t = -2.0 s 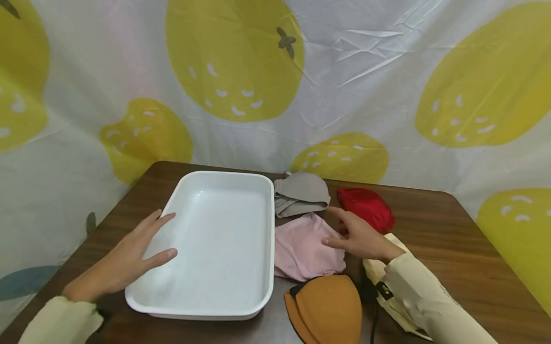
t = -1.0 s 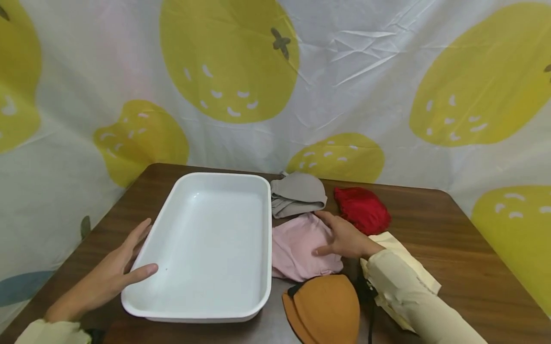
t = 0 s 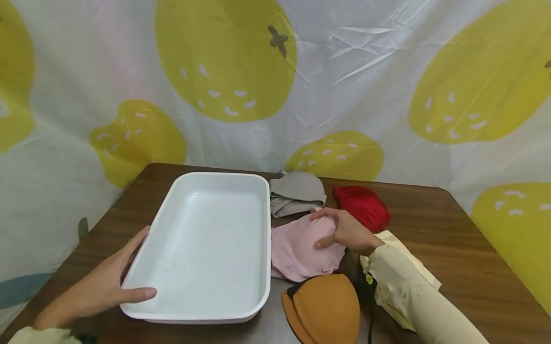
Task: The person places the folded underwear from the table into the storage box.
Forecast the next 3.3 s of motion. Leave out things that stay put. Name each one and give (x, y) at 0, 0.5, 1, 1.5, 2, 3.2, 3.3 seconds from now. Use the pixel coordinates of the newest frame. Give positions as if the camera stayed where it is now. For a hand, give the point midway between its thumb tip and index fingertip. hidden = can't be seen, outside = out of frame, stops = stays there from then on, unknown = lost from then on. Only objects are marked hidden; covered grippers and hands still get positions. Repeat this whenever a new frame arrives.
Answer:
pink folded bra: (307, 246) (310, 241) (313, 235) (312, 227) (309, 213) (256, 170) (248, 175)
left hand: (165, 249) (159, 258) stops
right hand: (313, 230) (315, 224) (322, 214) (318, 206) (314, 184) (265, 139) (257, 145)

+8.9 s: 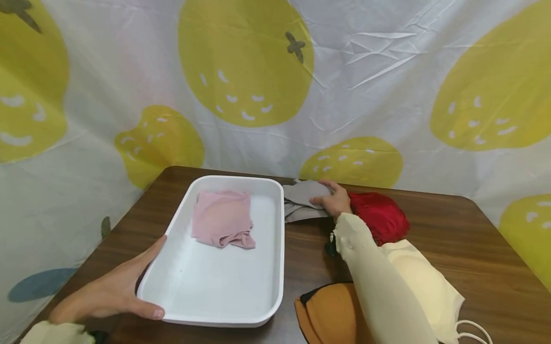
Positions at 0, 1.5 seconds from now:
gray folded bra: (307, 200) (314, 189)
right hand: (317, 190) (326, 177)

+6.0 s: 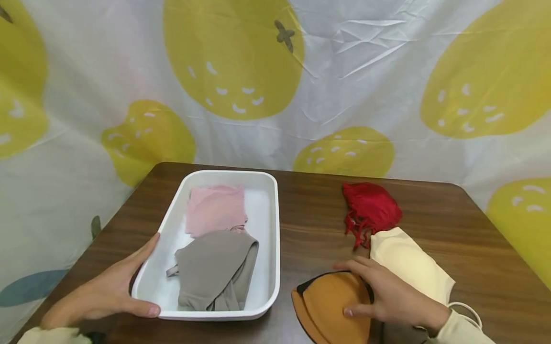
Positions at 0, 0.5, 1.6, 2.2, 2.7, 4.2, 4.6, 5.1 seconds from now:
orange bra with black straps: (332, 307) (332, 309) (336, 308) (333, 302) (332, 282) (275, 230) (254, 226) (235, 211)
right hand: (336, 282) (333, 290) (335, 286) (334, 276) (335, 255) (285, 208) (264, 206) (244, 196)

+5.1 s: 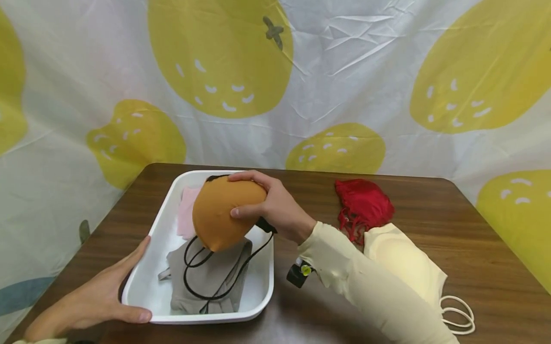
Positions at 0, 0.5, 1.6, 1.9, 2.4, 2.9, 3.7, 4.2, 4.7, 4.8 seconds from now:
orange bra with black straps: (226, 211) (211, 248) (203, 267) stops
right hand: (235, 196) (216, 229) (217, 248) (219, 247) (249, 221) (315, 175) (364, 179) (366, 187) (360, 189) (359, 186)

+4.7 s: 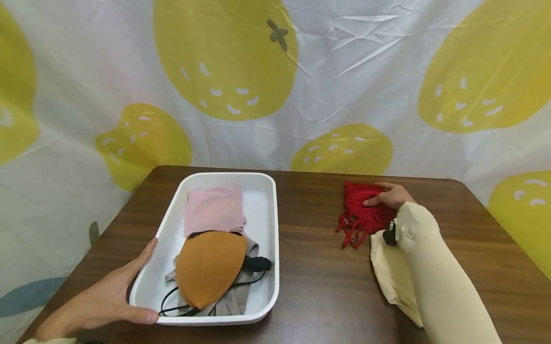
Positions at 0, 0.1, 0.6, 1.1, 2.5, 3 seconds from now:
red lace bra: (368, 205) (368, 205) (363, 201) (360, 190) (274, 157) (241, 168)
right hand: (367, 190) (366, 188) (362, 181) (357, 168) (277, 136) (242, 150)

